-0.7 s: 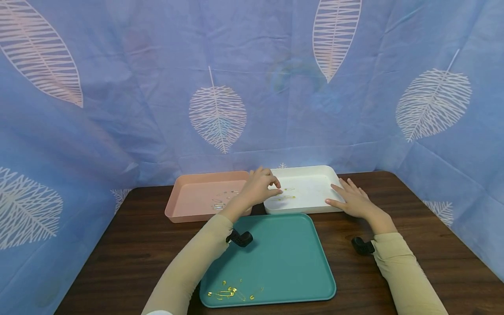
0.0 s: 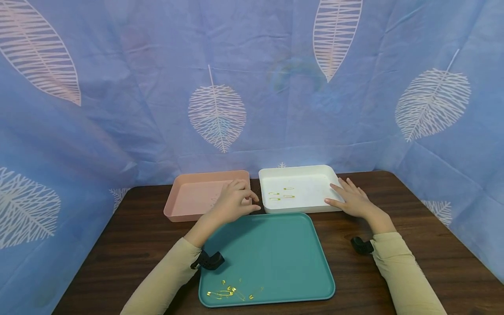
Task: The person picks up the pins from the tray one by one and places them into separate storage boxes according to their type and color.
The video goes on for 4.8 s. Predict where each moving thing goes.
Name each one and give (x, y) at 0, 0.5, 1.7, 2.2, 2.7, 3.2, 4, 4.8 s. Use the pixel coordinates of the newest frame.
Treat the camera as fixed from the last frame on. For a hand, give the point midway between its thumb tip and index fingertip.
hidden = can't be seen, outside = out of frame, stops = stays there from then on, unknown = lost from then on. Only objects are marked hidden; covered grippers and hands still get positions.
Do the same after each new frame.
gold safety pin: (213, 294) (213, 294) (213, 294) (217, 290) (221, 286) (227, 272) (246, 245) (263, 216)
left hand: (264, 206) (249, 224) (222, 289) (219, 293) (222, 288) (228, 274) (246, 246) (264, 217)

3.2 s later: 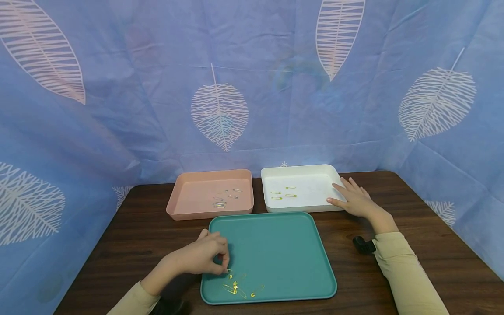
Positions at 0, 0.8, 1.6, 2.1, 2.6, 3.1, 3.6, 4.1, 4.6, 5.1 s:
gold safety pin: (228, 270) (248, 243) (264, 215) (272, 196) (278, 185) (282, 181) (281, 185) (278, 187) stops
left hand: (230, 272) (248, 244) (266, 216) (272, 198) (280, 186) stops

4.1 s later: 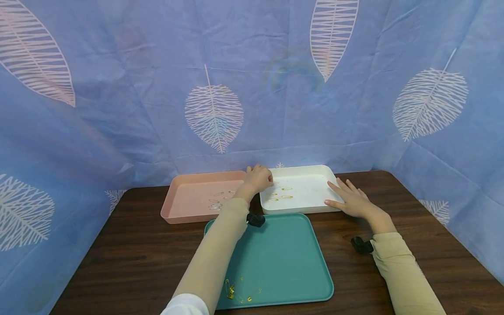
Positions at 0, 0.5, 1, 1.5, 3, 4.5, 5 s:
gold safety pin: (228, 283) (228, 283) (228, 283) (228, 283) (228, 283) (228, 278) (230, 274)
left hand: (279, 185) (280, 185) (276, 185) (263, 191) (239, 244) (228, 282) (227, 275)

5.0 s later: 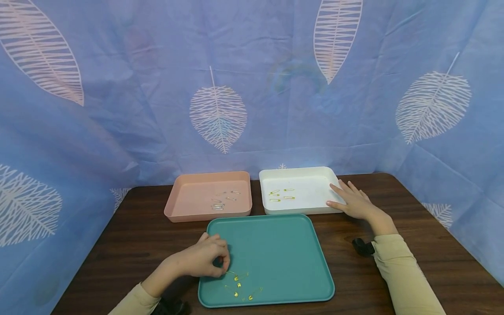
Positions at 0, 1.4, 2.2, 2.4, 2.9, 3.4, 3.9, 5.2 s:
gold safety pin: (232, 272) (259, 233) (278, 204) (284, 198) (297, 192) (301, 188) (297, 189) (294, 189)
left hand: (229, 274) (258, 233) (279, 204) (284, 199) (298, 192) (301, 190) (301, 189) (288, 196)

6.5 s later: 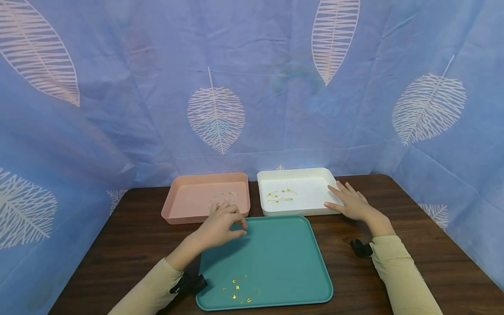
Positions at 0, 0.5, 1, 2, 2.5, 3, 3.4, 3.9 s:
gold safety pin: (239, 278) (239, 278) (239, 278) (243, 277) (249, 261) (261, 240) (270, 228) (279, 214)
left hand: (251, 233) (247, 256) (243, 279) (241, 278) (249, 262) (261, 242) (270, 230) (280, 214)

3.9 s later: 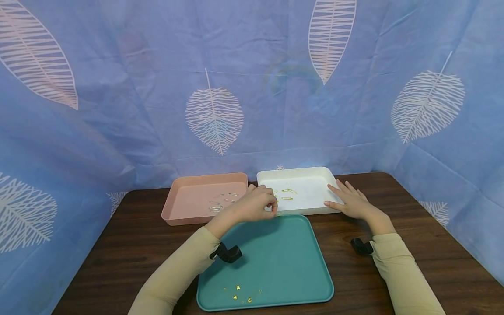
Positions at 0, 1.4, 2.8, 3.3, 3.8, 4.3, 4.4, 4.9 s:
gold safety pin: (279, 214) (306, 188) (304, 189) stops
left hand: (280, 214) (308, 188) (309, 186) (301, 192) (286, 203) (268, 217) (265, 219) (253, 234)

